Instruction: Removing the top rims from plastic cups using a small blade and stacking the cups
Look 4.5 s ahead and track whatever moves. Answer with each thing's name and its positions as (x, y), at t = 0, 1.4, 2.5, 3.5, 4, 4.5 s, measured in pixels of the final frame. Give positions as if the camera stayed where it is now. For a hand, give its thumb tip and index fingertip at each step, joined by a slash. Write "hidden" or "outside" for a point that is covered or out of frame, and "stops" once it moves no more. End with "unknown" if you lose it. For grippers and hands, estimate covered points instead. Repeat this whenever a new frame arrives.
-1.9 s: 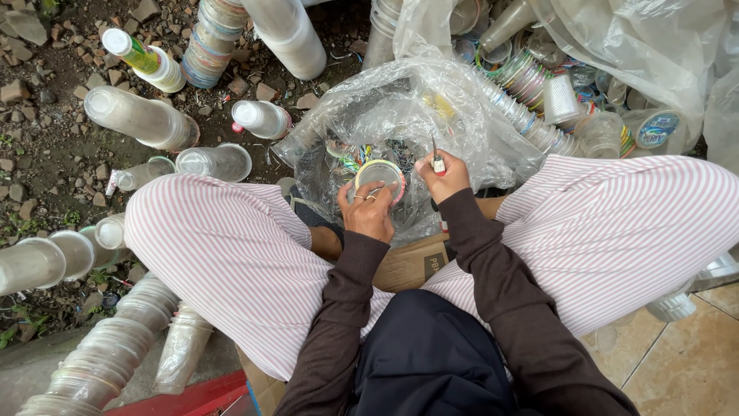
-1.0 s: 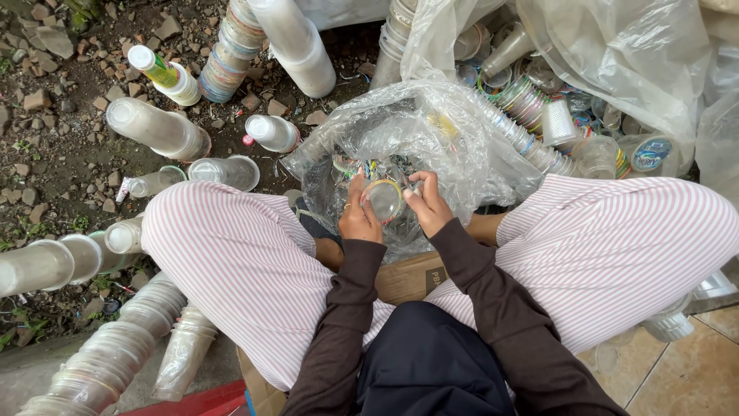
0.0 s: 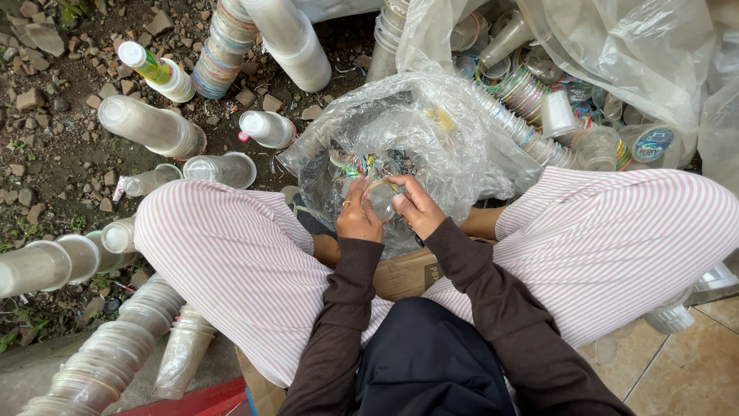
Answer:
utility knife with red, white and blue handle: (403, 206) (403, 193) (434, 187) (395, 215) (397, 211) (397, 207)
clear plastic cup with yellow-pink rim: (382, 200) (382, 210) (390, 193) (344, 197) (342, 200) (348, 194)
left hand: (367, 196)/(369, 180) (374, 199)/(377, 191) (353, 190)/(354, 187) (361, 180)/(349, 192) (365, 183)/(336, 191) (376, 190)/(356, 185)
right hand: (398, 194)/(387, 178) (395, 192)/(387, 167) (415, 187)/(420, 189) (381, 219)/(391, 204) (384, 216)/(393, 203) (385, 209)/(395, 200)

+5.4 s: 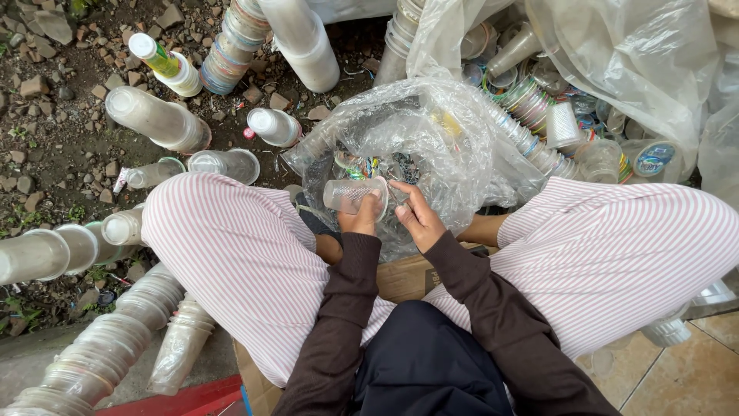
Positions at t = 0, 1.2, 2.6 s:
utility knife with red, white and blue handle: (404, 208) (416, 231) (442, 205)
clear plastic cup with yellow-pink rim: (354, 196) (361, 195) (191, 258)
left hand: (378, 190)/(362, 191) (365, 184)/(379, 188) (202, 270)/(195, 235)
right hand: (402, 205)/(393, 182) (408, 194)/(398, 167) (461, 168)/(448, 149)

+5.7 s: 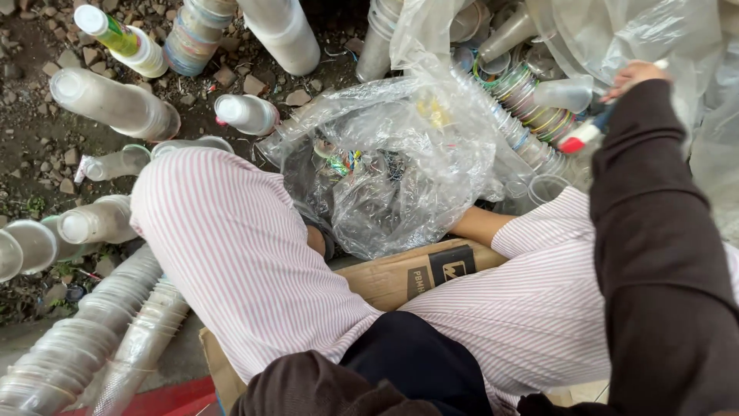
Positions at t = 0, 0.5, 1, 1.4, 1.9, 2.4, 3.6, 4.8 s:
utility knife with red, white and blue handle: (606, 116) (603, 149) (608, 157) (599, 126) (594, 148) (589, 171) (552, 89) (590, 79)
stack of cups with multicolored rims: (533, 102) (533, 102) (533, 102) (533, 102) (533, 102) (533, 102) (520, 88) (535, 111)
clear plastic cup: (575, 147) (575, 147) (575, 147) (568, 157) (575, 114) (628, 111) stops
right hand: (621, 73)/(619, 72) (599, 129)/(609, 131) (561, 151)/(577, 149) (569, 145)/(586, 138) (515, 179)/(529, 174) (505, 149)/(517, 143) (497, 91)/(501, 88) (525, 100)/(526, 103)

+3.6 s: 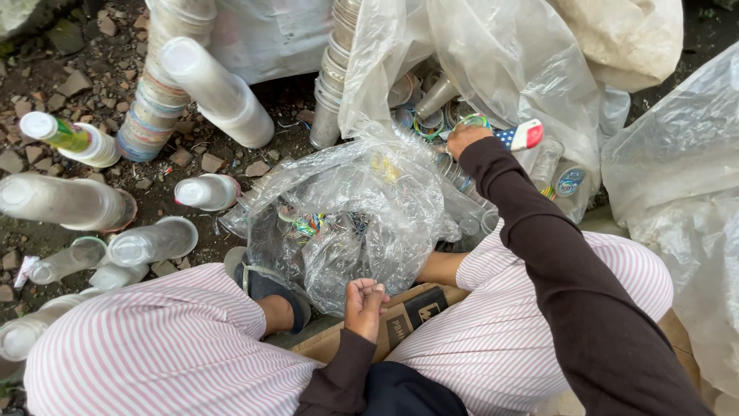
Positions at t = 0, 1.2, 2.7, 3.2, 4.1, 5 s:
utility knife with red, white and blue handle: (508, 139) (540, 131) (482, 190) (483, 194) (535, 158) (482, 184)
stack of cups with multicolored rims: (485, 144) (502, 167) (524, 190) (531, 177) (506, 189) (498, 179)
left hand: (379, 290)/(374, 284) (382, 286)/(375, 284) (481, 210)/(479, 211) (483, 211)/(476, 216) (483, 222)/(474, 215) (462, 211)/(455, 214)
right hand: (459, 140)/(462, 138) (486, 149)/(486, 151) (481, 212)/(475, 182) (489, 212)/(476, 178) (511, 160)/(525, 156) (465, 204)/(470, 186)

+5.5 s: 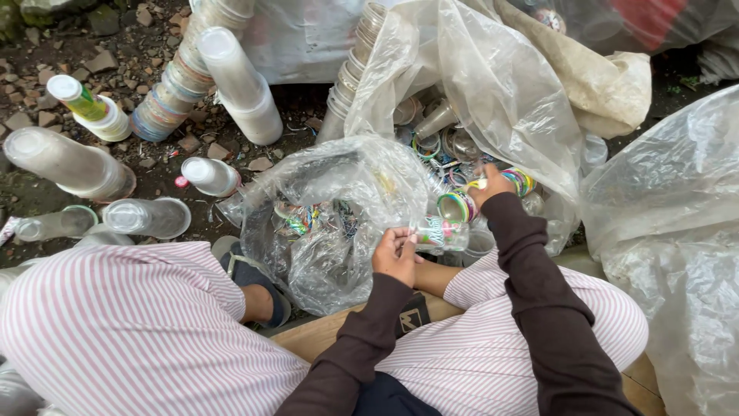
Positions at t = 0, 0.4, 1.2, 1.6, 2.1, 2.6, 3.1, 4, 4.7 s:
utility knife with red, white and blue handle: (478, 185) (438, 249) (376, 322) (370, 315) (370, 308) (351, 301) (345, 334) (307, 284) (313, 281)
stack of cups with multicolored rims: (487, 194) (488, 223) stops
printed plastic cup with green rim: (439, 235) (394, 246) (320, 287) (314, 291) (317, 302) (307, 258) (315, 252) (276, 241) (281, 236)
left hand: (412, 237)/(412, 232) (366, 252)/(366, 253) (342, 294)/(296, 259) (341, 298)/(297, 263) (336, 305)/(307, 267) (296, 286)/(294, 253) (309, 288)/(304, 264) (295, 264)/(284, 262) (293, 264)/(279, 265)
right hand: (466, 191)/(475, 176) (404, 261)/(400, 229) (346, 315)/(348, 282) (348, 312)/(355, 305) (346, 294)/(346, 276) (331, 278)/(338, 275) (344, 265)/(331, 257) (308, 286)/(307, 247) (310, 286)/(310, 253)

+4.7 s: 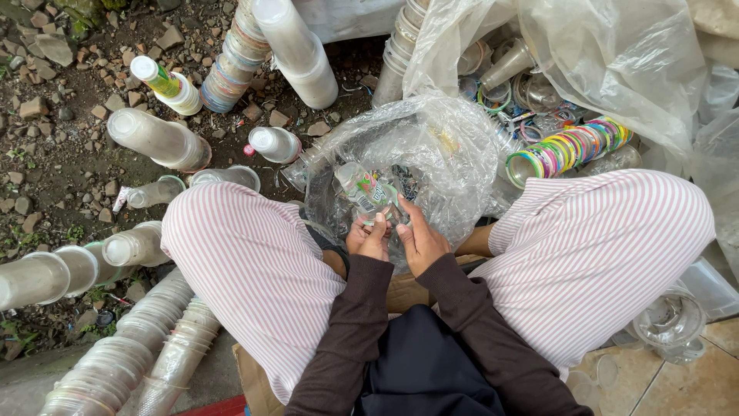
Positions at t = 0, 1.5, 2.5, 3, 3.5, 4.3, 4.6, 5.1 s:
utility knife with red, white and blue handle: (404, 222) (401, 214) (396, 216) (390, 218) (403, 204) (394, 214) stops
left hand: (380, 216)/(367, 218) (378, 210)/(370, 213) (374, 205)/(363, 204) (372, 208)/(363, 208) (370, 203)/(359, 204) (378, 205)/(360, 197) (378, 206)/(360, 200) (375, 210)/(357, 207)
right hand: (402, 225)/(399, 198) (395, 216)/(392, 201) (395, 222)/(391, 194) (388, 219)/(383, 202) (403, 207)/(395, 189) (391, 217)/(389, 191) (391, 215)/(389, 193) (393, 210)/(386, 194)

